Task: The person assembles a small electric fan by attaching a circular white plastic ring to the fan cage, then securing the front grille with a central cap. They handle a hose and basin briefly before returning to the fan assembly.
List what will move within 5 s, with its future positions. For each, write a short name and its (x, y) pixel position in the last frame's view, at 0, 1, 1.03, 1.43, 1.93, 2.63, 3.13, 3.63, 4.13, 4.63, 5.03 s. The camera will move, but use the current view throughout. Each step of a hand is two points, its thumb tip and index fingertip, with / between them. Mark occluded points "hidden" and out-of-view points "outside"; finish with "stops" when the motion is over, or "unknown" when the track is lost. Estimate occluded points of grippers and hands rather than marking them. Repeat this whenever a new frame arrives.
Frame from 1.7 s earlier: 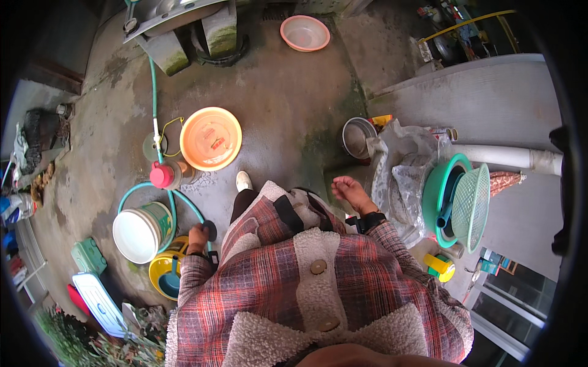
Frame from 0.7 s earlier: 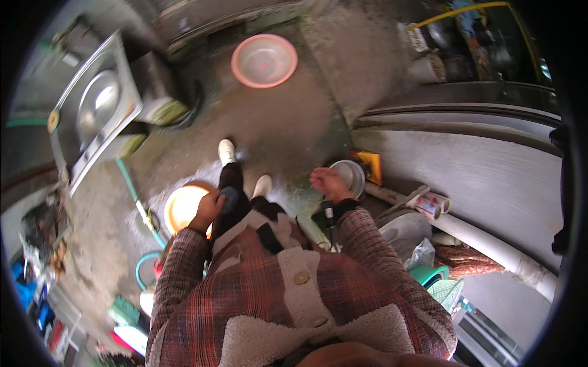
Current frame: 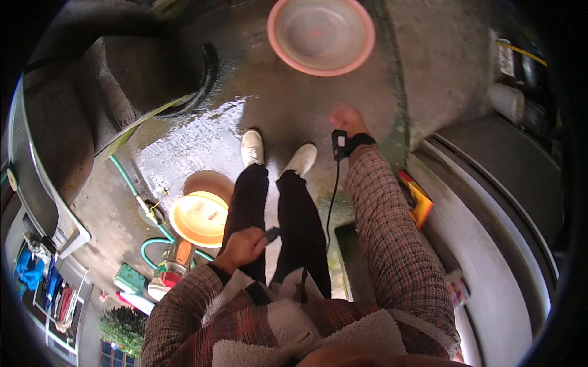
round gray fan cap: (271, 235) (273, 227) (273, 227) (273, 224) (210, 238) (273, 283) (259, 243) (264, 238) (268, 242) (265, 244) (252, 261)
pink plastic basin: (321, 32) (383, 87) (380, 83) (223, 92) stops
orange plastic basin: (199, 218) (199, 218) (199, 218) (199, 218) (199, 218) (199, 218) (199, 218) (204, 228) (200, 234) (198, 237) (198, 245)
left hand: (266, 242)/(261, 240) (269, 232)/(263, 231) (270, 232)/(264, 231) (269, 231)/(264, 231) (202, 240)/(204, 238) (267, 289)/(273, 284) (265, 248)/(270, 246) (269, 242)/(274, 245) (273, 248)/(277, 251) (270, 249)/(273, 251) (256, 264)/(260, 265)
right hand: (338, 108)/(336, 107) (404, 124)/(403, 121) (403, 121)/(402, 118) (352, 58)/(348, 59) (393, 160)/(393, 164) (257, 115)/(262, 109) (214, 196)/(214, 180) (218, 185)/(221, 178) (218, 192)/(219, 186) (220, 182)/(218, 178) (215, 174)/(214, 163)

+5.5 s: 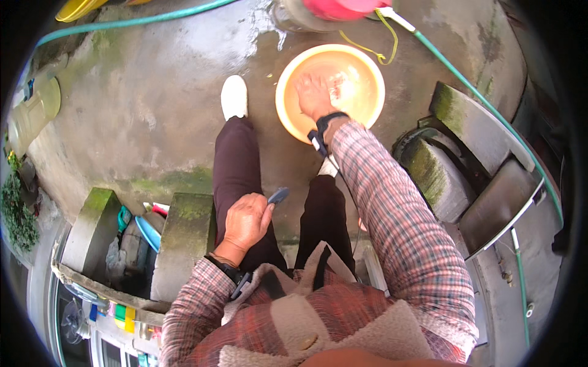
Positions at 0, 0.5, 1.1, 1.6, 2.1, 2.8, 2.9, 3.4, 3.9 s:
round gray fan cap: (277, 196) (235, 176) (245, 190) (241, 193) (238, 192) (246, 190) (247, 188) (246, 175) (275, 178)
orange plastic basin: (331, 94) (330, 91) (348, 113) (358, 119) (376, 175) (368, 206) (375, 204) (407, 180) (436, 151)
left hand: (269, 207)/(262, 209) (226, 186)/(218, 185) (235, 196)/(227, 197) (233, 194)/(224, 195) (230, 193)/(220, 194) (240, 192)/(231, 190) (241, 189)/(232, 188) (241, 176)/(231, 176) (271, 181)/(260, 182)
right hand: (300, 96)/(297, 82) (305, 89)/(304, 87) (329, 140)/(327, 139) (309, 140)/(309, 140) (355, 202)/(355, 203) (364, 230)/(367, 226) (369, 227)/(372, 222) (399, 205)/(400, 201) (436, 175)/(436, 172)

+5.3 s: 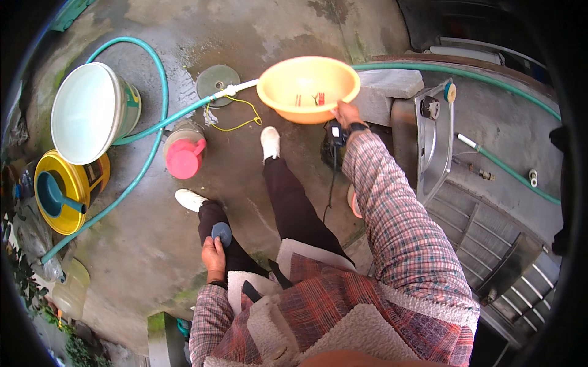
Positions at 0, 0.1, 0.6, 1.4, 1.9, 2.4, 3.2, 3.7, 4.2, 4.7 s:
round gray fan cap: (221, 235) (224, 230) (249, 226) (250, 222) (244, 227) (239, 229) (237, 231) (236, 230) (212, 232) (241, 296)
orange plastic basin: (308, 89) (308, 73) (287, 48) (211, 47) stops
left hand: (216, 237)/(215, 244) (222, 233)/(221, 240) (245, 227)/(243, 236) (248, 226)/(246, 232) (243, 231)/(242, 237) (238, 233)/(237, 238) (237, 235)/(237, 240) (236, 235)/(235, 240) (211, 237)/(213, 239) (237, 300)/(242, 300)
right hand: (337, 102)/(336, 101) (335, 83)/(334, 83) (302, 61)/(300, 62) (234, 59)/(233, 59) (216, 110)/(218, 110) (180, 144)/(185, 129) (175, 127)/(174, 132) (207, 107)/(206, 109) (297, 111)/(295, 106) (322, 154)/(324, 155)

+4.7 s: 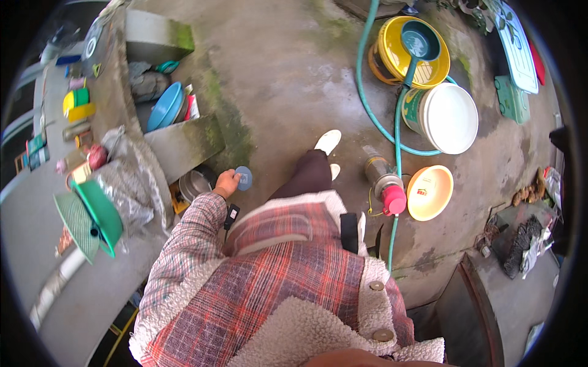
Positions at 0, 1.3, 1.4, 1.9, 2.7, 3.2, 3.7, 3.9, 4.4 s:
round gray fan cap: (243, 178) (227, 152) (227, 149) (217, 130) (231, 90) (246, 76) (251, 91) (240, 85) outside
left hand: (240, 174)/(236, 177) (225, 149)/(221, 151) (225, 146)/(221, 148) (217, 127)/(211, 129) (231, 89)/(221, 90) (248, 75)/(238, 73) (251, 89)/(245, 89) (238, 82)/(233, 83) outside
right hand: (365, 265)/(363, 266) (369, 212)/(370, 210) (365, 214)/(367, 212) (356, 201)/(357, 199) (375, 192)/(374, 191) (379, 192)/(378, 190) (394, 188)/(393, 186) (406, 161)/(405, 161) outside

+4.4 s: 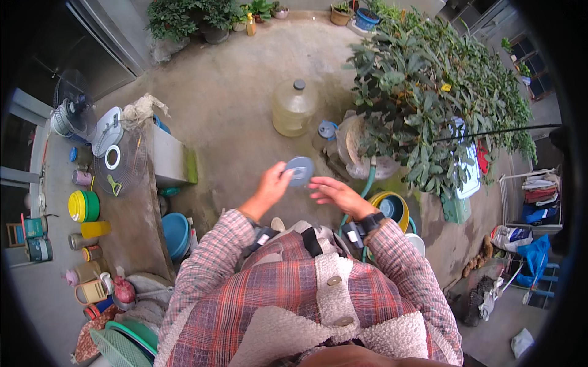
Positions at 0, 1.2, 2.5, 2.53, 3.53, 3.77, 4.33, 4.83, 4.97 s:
round gray fan cap: (299, 171) (160, 180) (119, 164) (119, 161) (122, 70) (114, 71) (112, 67) (112, 61) (113, 61)
wire fan grille with white ring: (113, 157) (113, 157) (120, 152) (120, 149) (117, 61) (116, 58) (111, 52) stops
left hand: (291, 172)/(287, 173) (153, 184)/(157, 184) (112, 169)/(113, 169) (112, 165)/(113, 165) (139, 68)/(112, 67) (133, 68)/(102, 69) (131, 62)/(100, 68) (130, 55)/(101, 64) (132, 55)/(102, 63)
right hand: (323, 188)/(314, 182) (179, 113)/(178, 117) (143, 113)/(145, 121) (144, 109)/(146, 118) (168, 29)/(167, 41) (169, 26)/(166, 39) (167, 20)/(161, 35) stops

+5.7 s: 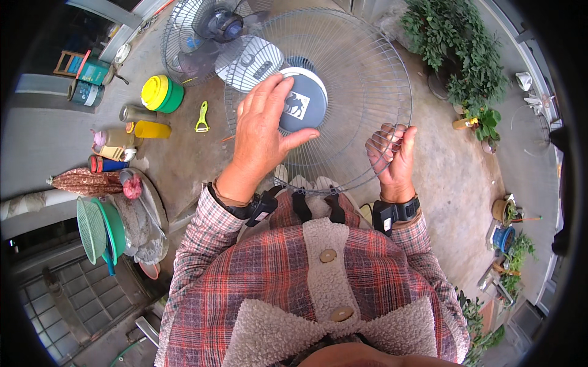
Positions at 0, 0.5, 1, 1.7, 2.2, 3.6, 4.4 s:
round gray fan cap: (301, 103) (292, 106) (289, 110) (290, 106) (280, 114) (292, 118) (302, 119)
wire fan grille with white ring: (308, 97) (307, 106) (307, 107) (305, 108) (304, 110) (307, 112) (311, 110)
left hand: (310, 136)/(288, 82) (301, 130)/(281, 81) (297, 135)/(283, 87) (289, 120)/(275, 78) (264, 102)/(265, 85) (291, 117)/(247, 65) (310, 131)/(284, 94)
right hand: (416, 128)/(397, 138) (416, 129)/(392, 137) (421, 130)/(395, 139) (421, 128)/(395, 141) (419, 127)/(396, 143) (426, 132)/(403, 150) (424, 130)/(404, 149)

